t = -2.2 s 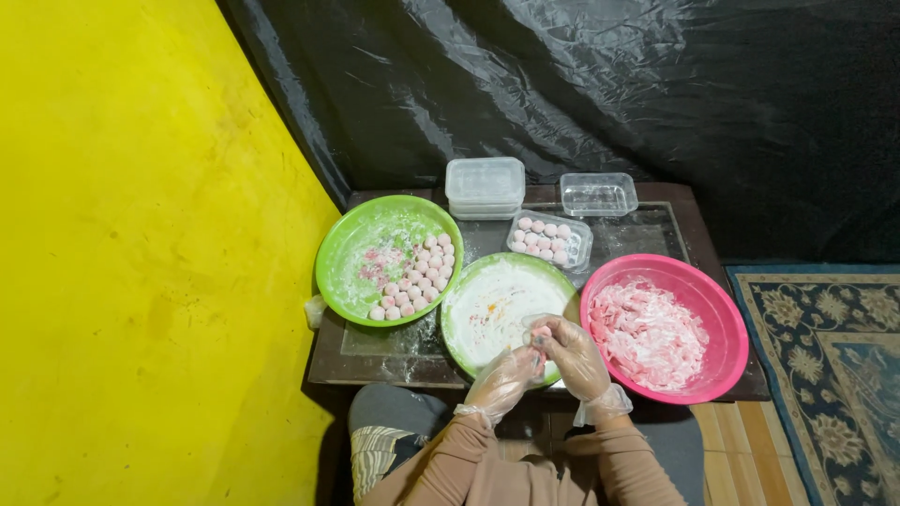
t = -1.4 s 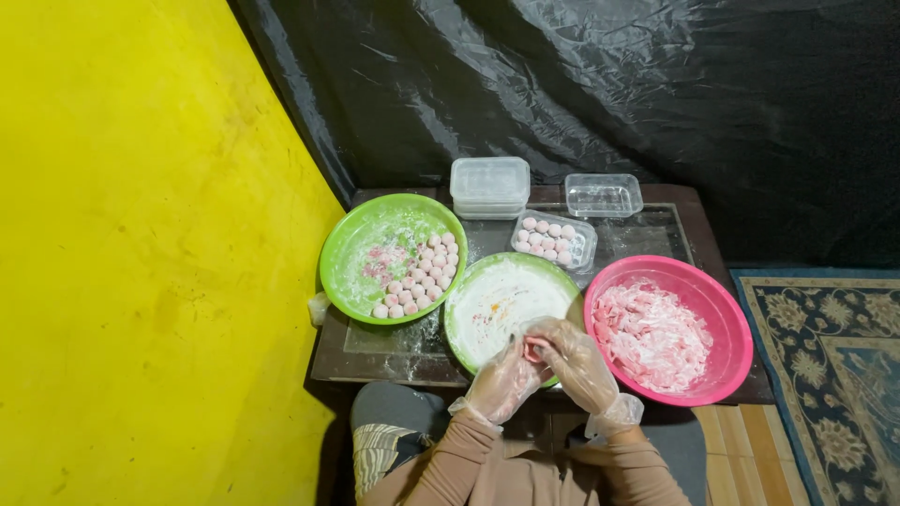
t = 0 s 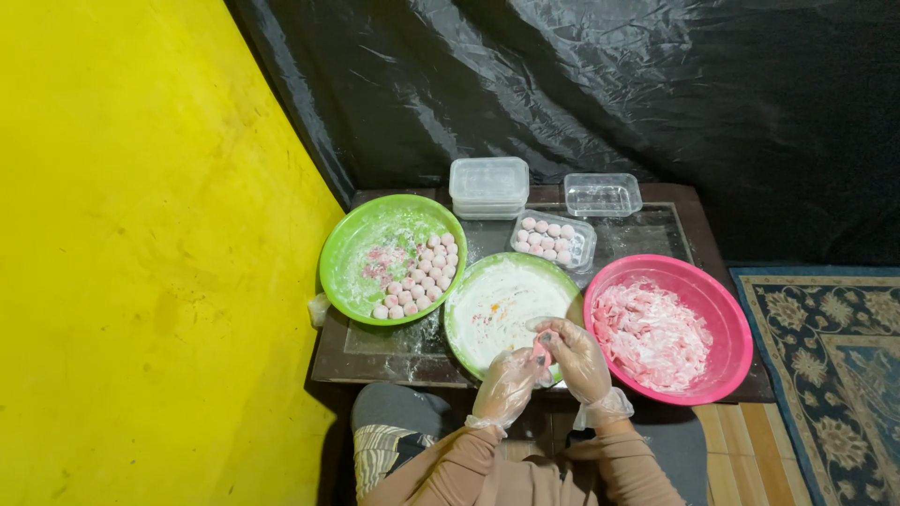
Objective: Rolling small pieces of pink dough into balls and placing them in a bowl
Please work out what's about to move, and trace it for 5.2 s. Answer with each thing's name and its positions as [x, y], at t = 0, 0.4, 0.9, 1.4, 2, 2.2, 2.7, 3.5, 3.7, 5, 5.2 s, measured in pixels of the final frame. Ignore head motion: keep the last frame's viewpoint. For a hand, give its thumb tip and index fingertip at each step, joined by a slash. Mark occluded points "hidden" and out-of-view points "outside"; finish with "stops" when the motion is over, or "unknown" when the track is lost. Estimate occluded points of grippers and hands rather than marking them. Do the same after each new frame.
left hand: [538, 360]/[537, 377] [550, 378]/[555, 367] [538, 348]/[542, 323] [521, 337]/[534, 347] [537, 359]/[540, 374] [532, 370]/[527, 382] [495, 353]/[525, 342] [539, 361]/[544, 359] [545, 374]/[556, 361] [517, 338]/[533, 326] [523, 345]/[537, 332]
right hand: [545, 332]/[534, 330] [554, 319]/[540, 324] [556, 368]/[532, 315] [527, 357]/[516, 328] [546, 323]/[539, 341] [548, 324]/[533, 336] [540, 356]/[529, 324] [540, 340]/[531, 344] [548, 333]/[535, 345] [525, 361]/[528, 347] [527, 357]/[528, 349]

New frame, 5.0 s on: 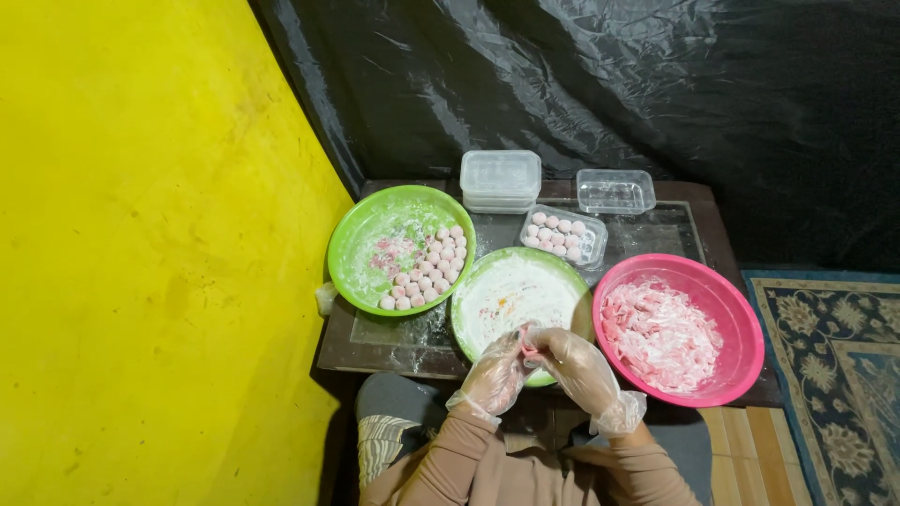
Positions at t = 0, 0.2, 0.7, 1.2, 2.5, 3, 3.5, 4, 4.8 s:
left hand: [522, 333]/[539, 322] [527, 341]/[542, 328] [509, 331]/[534, 320] [520, 341]/[533, 329] [494, 350]/[507, 325] [481, 363]/[482, 310] [479, 393]/[475, 339] [454, 351]/[485, 295] [454, 351]/[465, 296]
right hand: [529, 357]/[533, 343] [532, 353]/[533, 345] [535, 351]/[525, 342] [524, 351]/[528, 358] [530, 326]/[509, 299] [482, 347]/[485, 304] [483, 379]/[497, 325] [478, 349]/[495, 297] [461, 339]/[476, 288]

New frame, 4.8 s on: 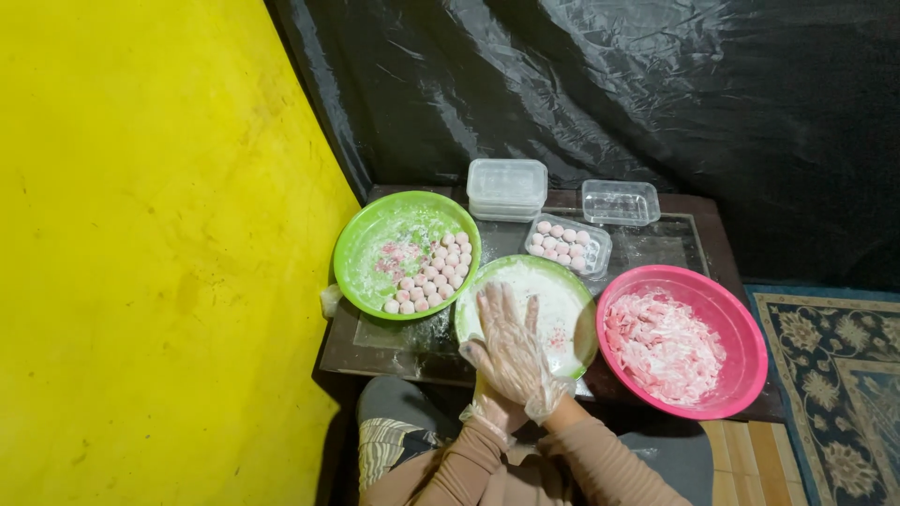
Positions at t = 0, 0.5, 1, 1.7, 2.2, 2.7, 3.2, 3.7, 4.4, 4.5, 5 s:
left hand: [458, 349]/[471, 296] [453, 394]/[457, 336] [460, 369]/[466, 317] [462, 347]/[465, 301] [444, 393]/[443, 340] [432, 348]/[465, 310] [453, 359]/[479, 319] [446, 334]/[471, 292] [454, 361]/[462, 309] [454, 352]/[474, 304] [458, 341]/[498, 307]
right hand: [465, 338]/[481, 288] [477, 350]/[493, 302] [479, 348]/[499, 302] [469, 341]/[483, 298] [444, 386]/[437, 338] [469, 334]/[477, 293] [451, 384]/[459, 332] [466, 341]/[475, 298] [451, 357]/[463, 306] [452, 345]/[464, 297] [485, 339]/[496, 298]

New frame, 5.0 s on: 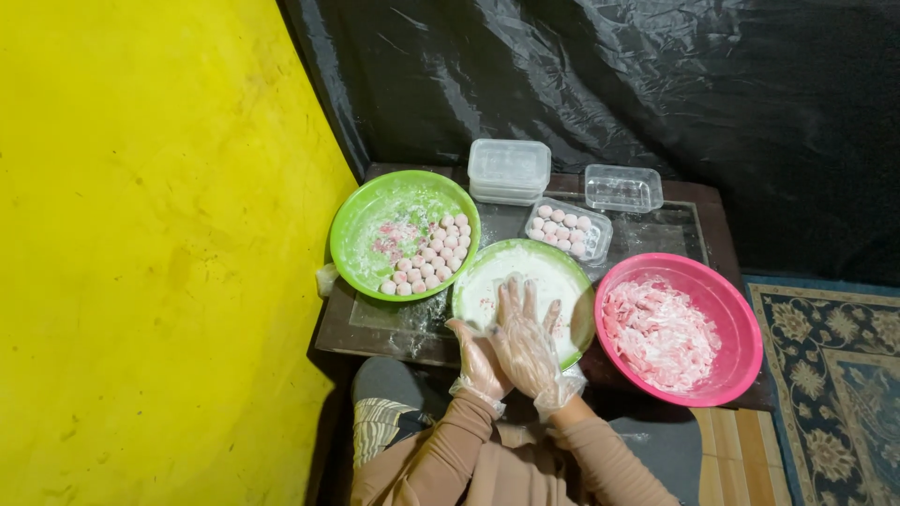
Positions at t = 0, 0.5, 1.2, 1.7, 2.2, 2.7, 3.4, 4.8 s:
small pink dough piece: hidden [509, 355] [526, 328] [511, 332] [507, 327] hidden hidden hidden
left hand: [459, 328]/[500, 294] [458, 322]/[512, 295] [454, 305]/[457, 298] [471, 341]/[449, 313] [491, 358]/[445, 318] [479, 363]/[448, 321] [493, 364]/[448, 314] [493, 361]/[459, 320]
right hand: [487, 326]/[498, 285] [518, 299]/[519, 264] [515, 329]/[520, 324] [535, 340]/[544, 326] [511, 340]/[515, 334] [479, 335]/[480, 311] [519, 315]/[516, 313] [530, 346]/[526, 343]

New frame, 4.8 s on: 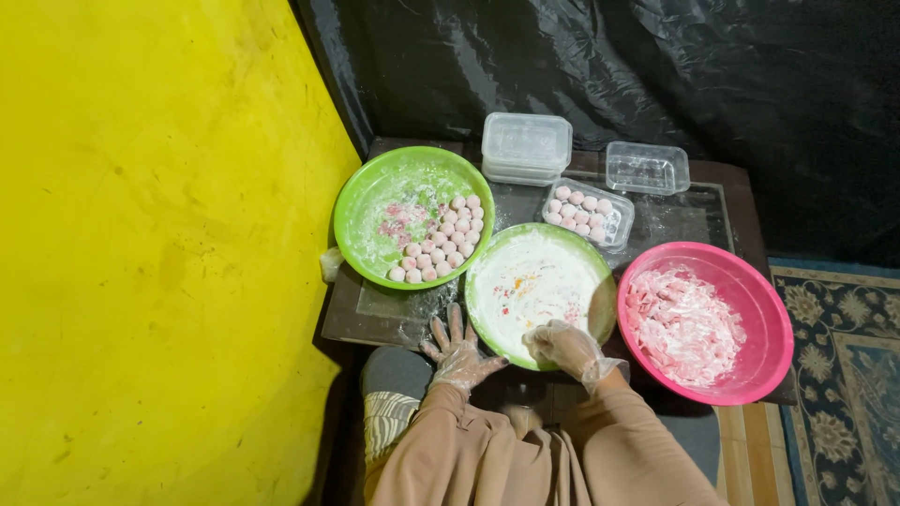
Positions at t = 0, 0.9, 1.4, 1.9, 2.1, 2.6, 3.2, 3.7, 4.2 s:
small pink dough piece: hidden hidden hidden hidden [524, 334] [600, 224] [596, 233] [612, 239] [612, 239]
right hand: [545, 342]/[540, 339] [536, 342]/[538, 339] [520, 351]/[521, 344] [529, 335]/[523, 341] [525, 335]/[526, 335] [611, 223]/[608, 225] [598, 230]/[609, 237] [715, 278]/[710, 270] [670, 307]/[658, 293]

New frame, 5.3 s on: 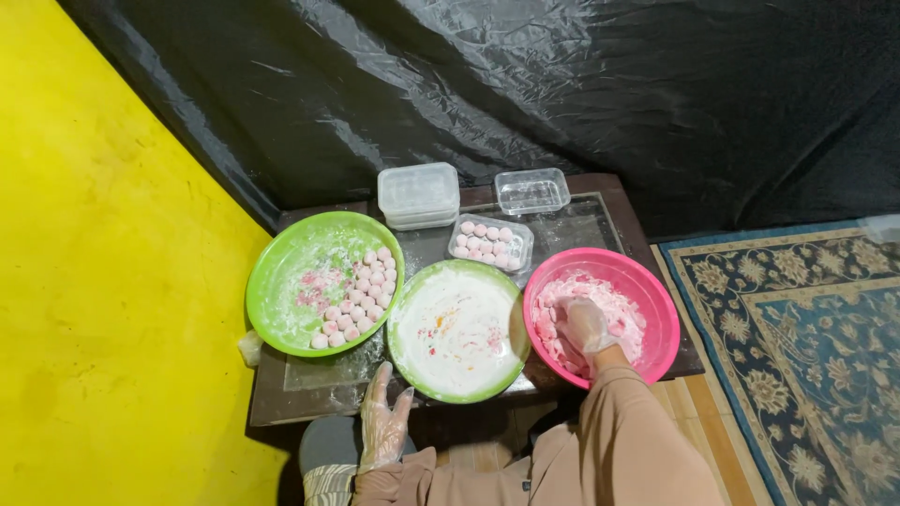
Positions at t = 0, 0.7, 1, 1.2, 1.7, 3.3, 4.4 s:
small pink dough piece: hidden [558, 317] [557, 323] [549, 319] [488, 340] [475, 367] [465, 358]
left hand: [406, 391]/[384, 362] [412, 393]/[393, 364] [416, 394]/[401, 365] [418, 395]/[407, 366] [440, 382]/[437, 352] [480, 397]/[490, 388] [462, 375]/[455, 338]
right hand: [562, 315]/[560, 317] [557, 328]/[554, 319] [558, 331]/[558, 315] [551, 319]/[542, 302] [491, 325]/[475, 333] [473, 330]/[462, 342] [452, 364]/[453, 356]

